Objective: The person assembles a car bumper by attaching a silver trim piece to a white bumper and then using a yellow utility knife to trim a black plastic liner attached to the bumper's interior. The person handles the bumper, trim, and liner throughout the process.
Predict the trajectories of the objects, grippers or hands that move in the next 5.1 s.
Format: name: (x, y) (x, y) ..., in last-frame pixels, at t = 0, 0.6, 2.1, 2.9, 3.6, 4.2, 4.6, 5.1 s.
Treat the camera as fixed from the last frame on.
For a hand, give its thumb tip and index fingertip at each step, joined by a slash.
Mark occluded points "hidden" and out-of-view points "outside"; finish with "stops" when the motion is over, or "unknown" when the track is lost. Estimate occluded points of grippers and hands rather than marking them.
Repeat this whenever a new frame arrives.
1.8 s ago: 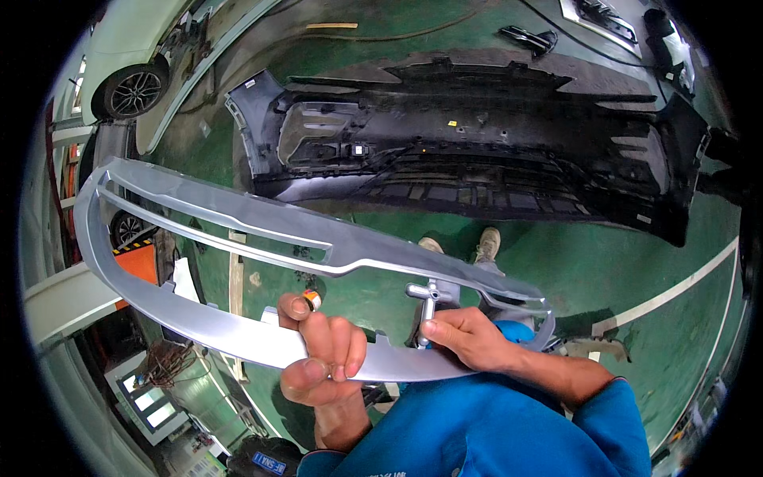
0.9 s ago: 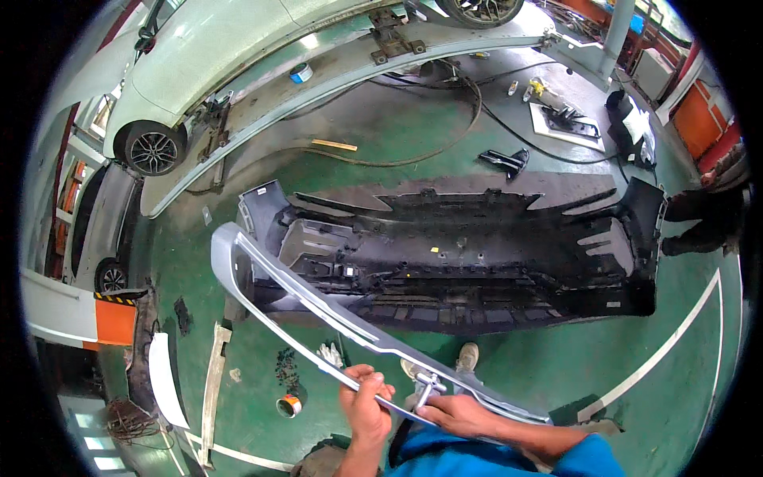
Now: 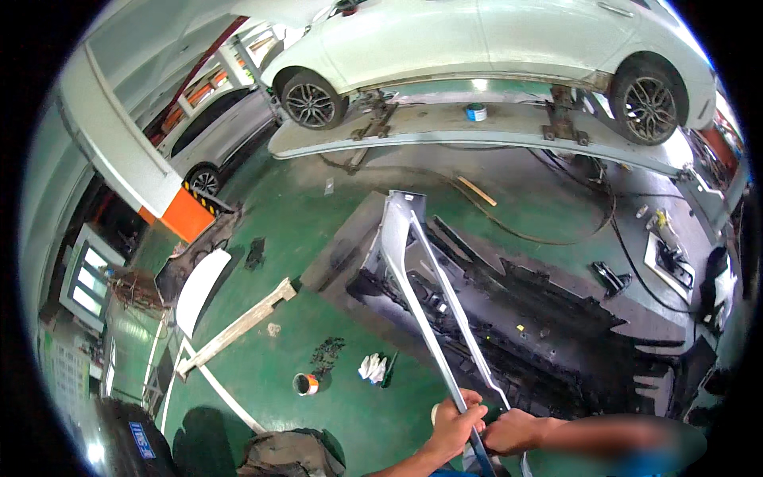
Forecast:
silver bumper trim piece: (451, 346) (473, 346) (459, 387) (465, 390) (470, 381) (475, 394) (475, 403) (475, 410)
metal T-handle socket wrench: hidden hidden hidden (488, 458) (555, 445) (568, 443) outside hidden
left hand: (482, 407)/(478, 401) (502, 409)/(497, 404) (467, 403)/(460, 400) (440, 440)/(433, 423) (412, 423)/(406, 405) (418, 403)/(409, 389) (409, 391)/(404, 380) (416, 384)/(412, 379)
right hand: (499, 447)/(499, 444) (503, 436)/(501, 435) (486, 448)/(485, 432) (491, 469)/(499, 459) (560, 445)/(550, 442) (576, 445)/(566, 436) outside outside

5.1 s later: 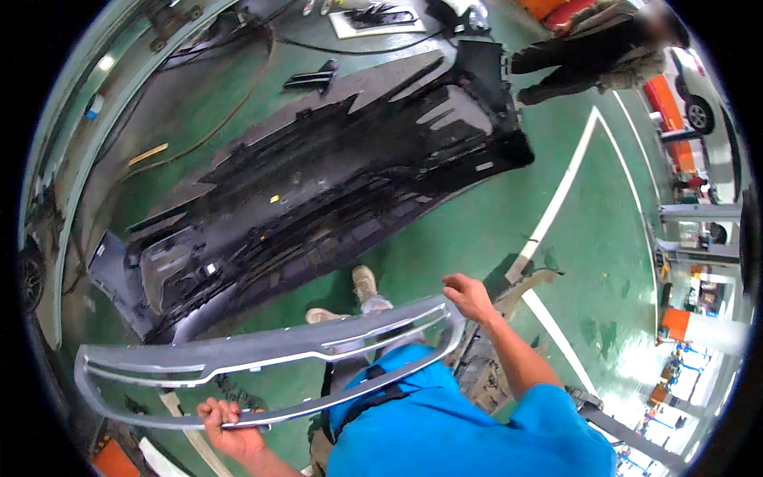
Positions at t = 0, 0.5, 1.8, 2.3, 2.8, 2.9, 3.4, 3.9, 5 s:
silver bumper trim piece: (280, 352) (234, 354) (207, 352) (215, 366) (204, 346) (199, 329) (257, 284) (270, 280) (271, 260)
crumpled yellow and clear tape scrap: hidden hidden hidden hidden (102, 394) (101, 372) (127, 317) (134, 303) hidden
left hand: (215, 409)/(209, 408) (218, 406)/(208, 406) (218, 423)/(206, 414) (231, 373)/(224, 358) (257, 345)/(243, 326) (264, 337)/(247, 317) (173, 334)/(162, 350) (138, 303)/(139, 303) (292, 384)/(289, 386)
right hand: (448, 291)/(450, 281) (364, 355)/(340, 319) (341, 324)/(316, 307) (337, 299)/(331, 284) (344, 326)/(316, 302) (341, 316)/(315, 292) (414, 288)/(372, 242) (476, 311)/(430, 271) (415, 281)/(370, 230)

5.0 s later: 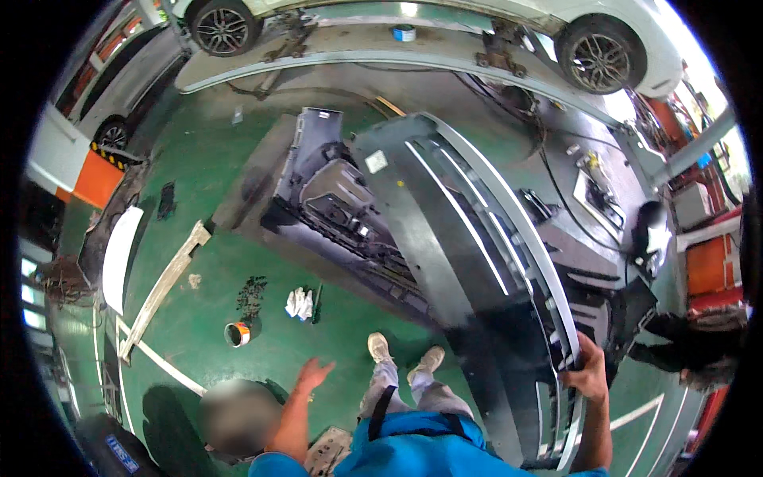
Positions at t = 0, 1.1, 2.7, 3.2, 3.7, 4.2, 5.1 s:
silver bumper trim piece: (495, 298) (457, 351) (395, 361) (382, 357) (390, 371) (388, 373) (381, 365)
white car bumper with black interior: (387, 233) (387, 233) (387, 233) (387, 233) (387, 233) (444, 248) (430, 251)
left hand: (333, 363)/(322, 360) (411, 361)/(410, 343) (352, 350)/(362, 347) (376, 339)/(379, 338) (381, 355)/(383, 356) (382, 358)/(383, 358) (387, 352)/(390, 355)
right hand: (561, 378)/(563, 337) (568, 336)/(576, 321) (436, 365)/(440, 372) (427, 362)/(430, 367) (445, 348)/(446, 334) (442, 337)/(440, 326) (445, 340)/(441, 323)

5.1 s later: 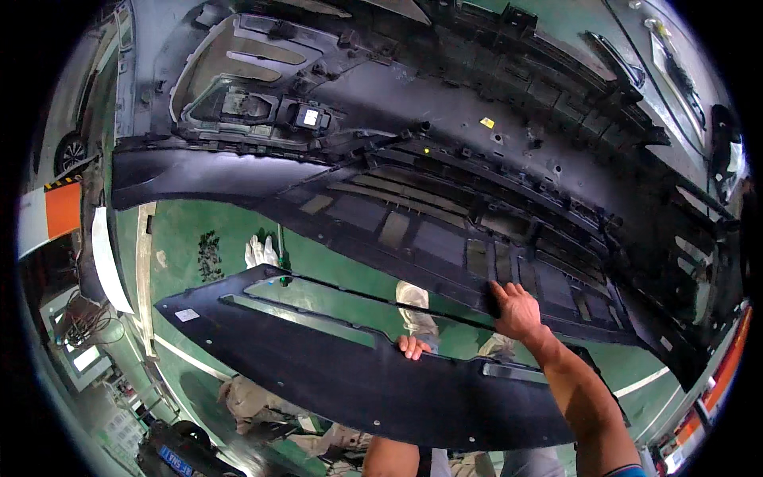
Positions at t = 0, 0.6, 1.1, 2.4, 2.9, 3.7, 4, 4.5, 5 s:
silver bumper trim piece: (387, 370) (379, 367) (398, 361) (397, 332) (395, 378) (358, 392) (357, 393) (354, 394) (378, 392)
left hand: (397, 341)/(402, 351) (399, 343)/(402, 346) (407, 323)/(414, 333) (419, 302)/(428, 312) (414, 352)/(418, 360) (384, 348)/(394, 371) (379, 351)/(390, 372) (381, 349)/(392, 373) (386, 359)/(398, 374)
right hand: (502, 316)/(495, 281) (501, 318)/(497, 279) (510, 318)/(504, 278) (531, 321)/(524, 279) (513, 339)/(512, 300) outside/(437, 449) (456, 473)/(442, 447) (459, 469)/(445, 446) (461, 465)/(450, 439)

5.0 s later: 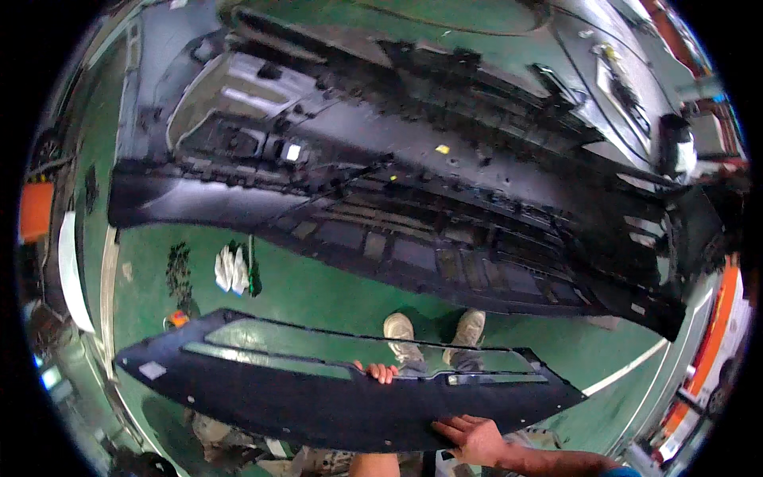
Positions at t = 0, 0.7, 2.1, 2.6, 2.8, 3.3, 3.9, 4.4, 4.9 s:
silver bumper trim piece: (358, 394) (503, 439) (522, 399) (566, 383) stops
white car bumper with black interior: (447, 185) (447, 185) (447, 185) (447, 185) (447, 185) (455, 204) (448, 206) (466, 197) (479, 192)
left hand: (360, 365)/(374, 376) (369, 387)/(376, 393) (421, 417)/(408, 416) (411, 373)/(403, 373) (384, 318)/(371, 318) (368, 311)/(361, 319) (397, 335)/(391, 338) (432, 28)/(428, 59) (459, 50)/(456, 58)
right hand: (452, 452)/(436, 426) (557, 470)/(553, 459) (531, 430)/(532, 425) (552, 374)/(550, 366) (576, 314)/(571, 306) (578, 122)/(585, 125) (571, 108)/(570, 117) (605, 128)/(599, 136) (621, 154)/(616, 158)

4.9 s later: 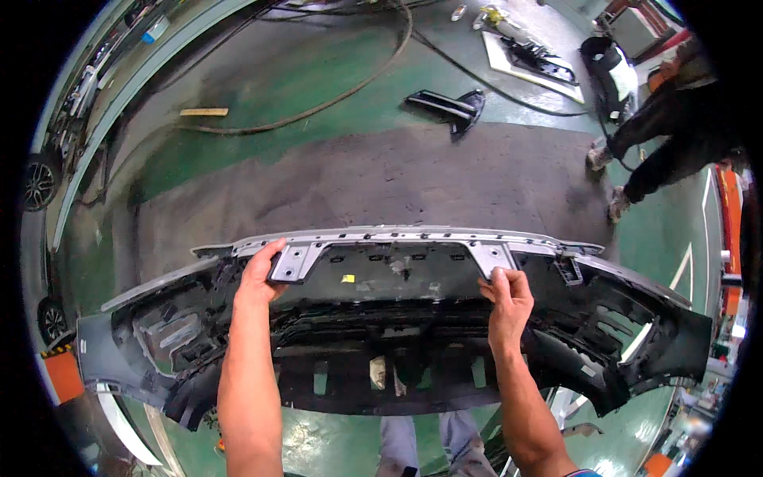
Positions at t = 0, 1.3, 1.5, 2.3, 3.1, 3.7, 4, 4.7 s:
silver bumper trim piece: (556, 408) (556, 408) (556, 408) (556, 408) (556, 408) (556, 408) (556, 408) (574, 377)
white car bumper with black interior: (393, 298) (428, 203) (443, 121) (445, 140) (363, 246) (382, 245) (389, 236) (478, 178)
left hand: (282, 238)/(287, 241) (213, 270)/(231, 256) (188, 235)/(212, 215) (205, 256)/(223, 240) (279, 393)/(294, 373) (276, 385)/(297, 364) (255, 374)/(274, 364) (290, 456)/(291, 455)
right hand: (500, 272)/(495, 276) (523, 248)/(512, 240) (534, 216)/(521, 189) (480, 255)/(484, 219) (479, 325)/(476, 314) (476, 349)/(471, 341) (469, 362)/(469, 356) (497, 397)/(499, 398)

